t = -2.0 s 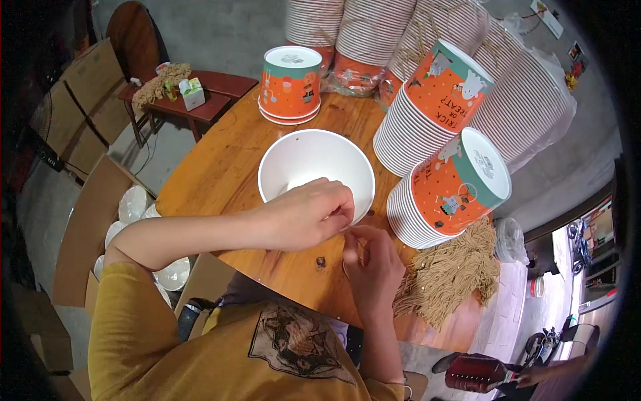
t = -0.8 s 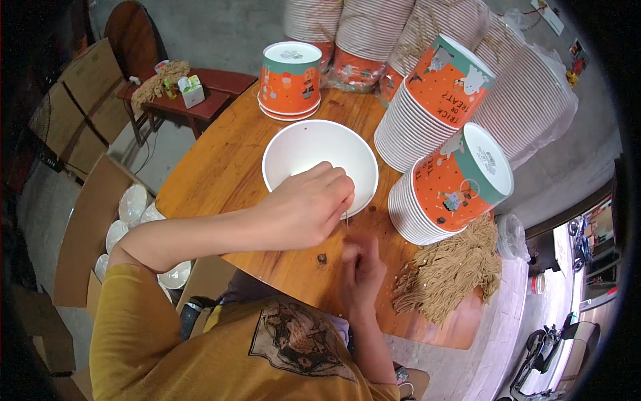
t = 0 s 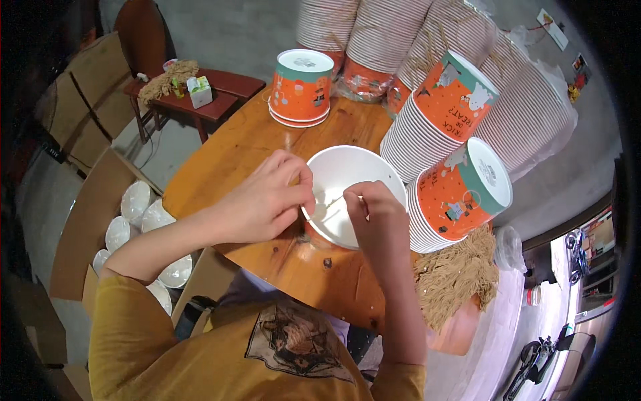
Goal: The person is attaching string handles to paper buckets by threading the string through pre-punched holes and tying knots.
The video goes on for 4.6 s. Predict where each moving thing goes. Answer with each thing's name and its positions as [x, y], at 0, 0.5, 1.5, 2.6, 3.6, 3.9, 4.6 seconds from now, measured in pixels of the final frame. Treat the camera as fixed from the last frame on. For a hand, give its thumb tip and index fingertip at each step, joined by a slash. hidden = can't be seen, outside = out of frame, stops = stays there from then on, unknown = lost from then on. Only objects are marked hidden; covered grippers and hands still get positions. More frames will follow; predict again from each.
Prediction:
orange Halloween paper bucket: [351, 197] [354, 192] [320, 190] [328, 177] stops
tan twine string: [335, 202] [345, 193] [375, 174] stops
left hand: [299, 215]/[304, 206] [315, 204]/[307, 201] [306, 140]/[334, 144] [344, 257]/[339, 250] [325, 225]/[332, 208] [326, 225]/[336, 206] [328, 224]/[340, 207]
right hand: [353, 195]/[356, 196] [362, 187]/[367, 192] [441, 199]/[431, 192] [352, 264]/[362, 245] [343, 236]/[353, 236] stops

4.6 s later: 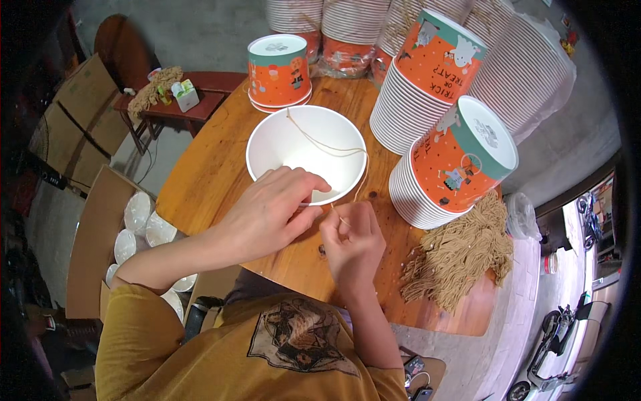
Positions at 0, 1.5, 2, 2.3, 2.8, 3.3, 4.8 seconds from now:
orange Halloween paper bucket: [306, 156] [303, 155] [307, 157] [315, 162] [317, 163] [321, 165] [328, 165]
tan twine string: [359, 151] [341, 151] [349, 156] [325, 155] [344, 167] [357, 172] [357, 180]
left hand: [313, 209]/[322, 189] [333, 200]/[346, 185] [336, 193]/[343, 190] [347, 197]/[353, 197] [355, 208]/[357, 211] [354, 207]/[356, 209] [347, 217]/[349, 210]
right hand: [332, 217]/[341, 217] [340, 190]/[340, 191] [358, 201]/[357, 188] [358, 185]/[356, 174] [370, 181]/[371, 174] [371, 207]/[380, 203] [358, 215]/[364, 209]

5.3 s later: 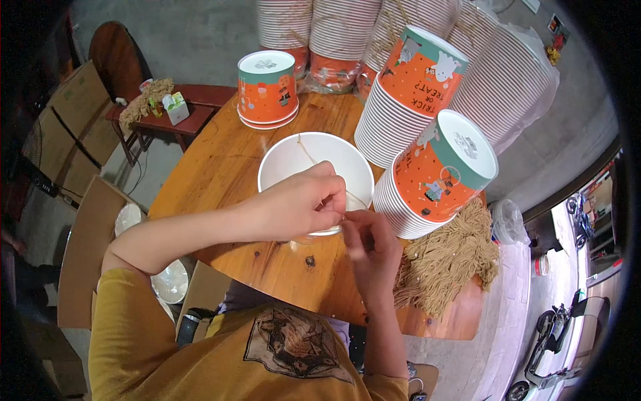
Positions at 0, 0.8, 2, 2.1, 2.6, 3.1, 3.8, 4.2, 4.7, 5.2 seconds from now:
orange Halloween paper bucket: [316, 180] [320, 182] [320, 183] [320, 183] [320, 183] [319, 182] [321, 181] [323, 182] [327, 189] [336, 195]
tan twine string: [350, 195] [351, 200] [353, 206] [353, 206] [353, 203] [350, 199] [351, 201] [353, 201] [349, 194] [361, 184]
left hand: [337, 221]/[330, 216] [339, 221]/[336, 216] [345, 225]/[352, 199] [344, 224]/[352, 199] [337, 222]/[349, 209] [335, 223]/[336, 220] [336, 225]/[332, 220] [334, 219]/[332, 212] [291, 235]/[298, 229] [299, 226]/[300, 219]
right hand: [345, 227]/[351, 220] [347, 229]/[355, 226] [354, 230]/[362, 220] [354, 231]/[361, 220] [352, 232]/[361, 225] [357, 235]/[364, 232] [352, 239]/[360, 232] [350, 251]/[361, 238] [361, 229]/[364, 218] [334, 203]/[344, 199]

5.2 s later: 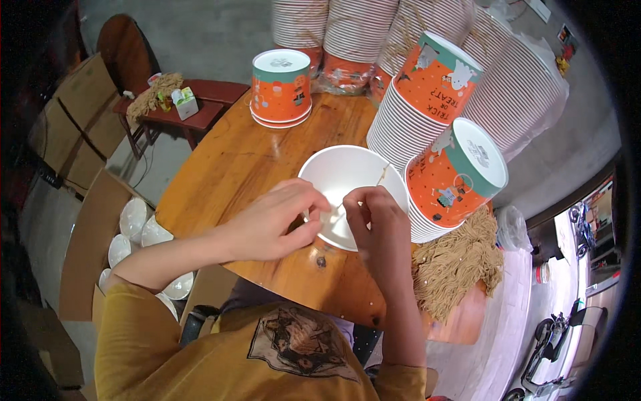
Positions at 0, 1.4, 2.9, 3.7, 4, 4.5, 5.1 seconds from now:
orange Halloween paper bucket: [353, 197] [339, 205] [287, 81] stops
orange Halloween paper bucket: [456, 173] [456, 173] [453, 177] [468, 160] [528, 128] [542, 106] [318, 175]
tan twine string: [375, 186] [358, 224] [309, 126] [309, 126] [309, 126] [309, 126] hidden
orange Halloween paper bucket: hidden hidden hidden [431, 194] [467, 150] [465, 172] [453, 176]
left hand: [315, 227]/[315, 220] [287, 234]/[299, 235] [241, 179]/[248, 178] [324, 247]/[329, 246] [352, 220]/[361, 203] [386, 211]/[397, 169] [304, 204]/[313, 184]
right hand: [349, 205]/[360, 202] [356, 235]/[363, 218] [446, 151]/[472, 118] [485, 141]/[492, 123] [539, 122]/[557, 98] [587, 140]/[600, 122] [442, 271]/[435, 256]

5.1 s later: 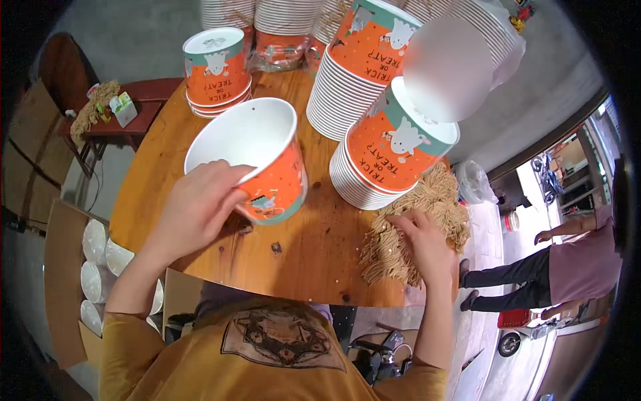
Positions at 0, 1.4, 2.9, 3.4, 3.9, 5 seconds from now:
tan twine string: [399, 223] [269, 249] [292, 228] [290, 227] [293, 205] [281, 168]
left hand: [241, 195]/[247, 172] [247, 251]/[247, 245] [254, 210]/[274, 190] [266, 194]/[276, 183] [278, 189]/[270, 185] [271, 161]/[293, 146]
right hand: [404, 235]/[395, 222] [273, 258]/[277, 249] [281, 212]/[286, 216] [279, 211]/[286, 214] [290, 206]/[298, 200] [280, 183]/[281, 183]

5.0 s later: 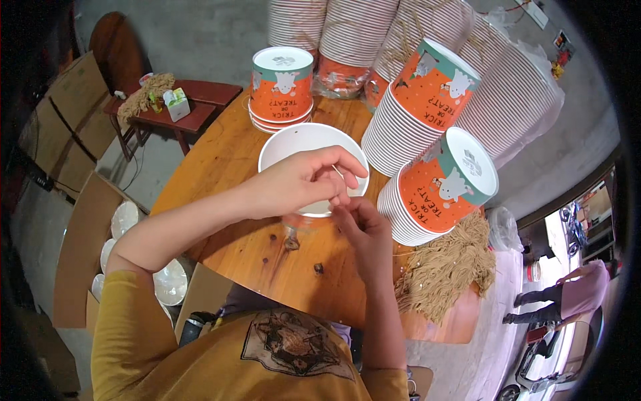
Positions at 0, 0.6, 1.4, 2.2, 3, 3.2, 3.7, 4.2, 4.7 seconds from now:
orange Halloween paper bucket: [312, 173] [299, 183] [298, 185] [301, 188] stops
tan twine string: [342, 195] [334, 206] [345, 200] [330, 220] [352, 215] [354, 216] [348, 221] [352, 218] [353, 221]
left hand: [336, 188]/[357, 177] [333, 203]/[324, 205] [341, 214]/[341, 219] [345, 213]/[347, 213] [339, 219]/[352, 204] [340, 223]/[348, 211] [337, 218]/[334, 214] [343, 222]/[350, 205] [346, 222]/[352, 203]
right hand: [336, 208]/[336, 208] [336, 215]/[338, 210] [357, 194]/[347, 184] [334, 228]/[345, 227] [347, 222]/[358, 219] [347, 223]/[358, 219] [346, 228]/[356, 225] [353, 223]/[356, 226] [354, 226]/[363, 222]

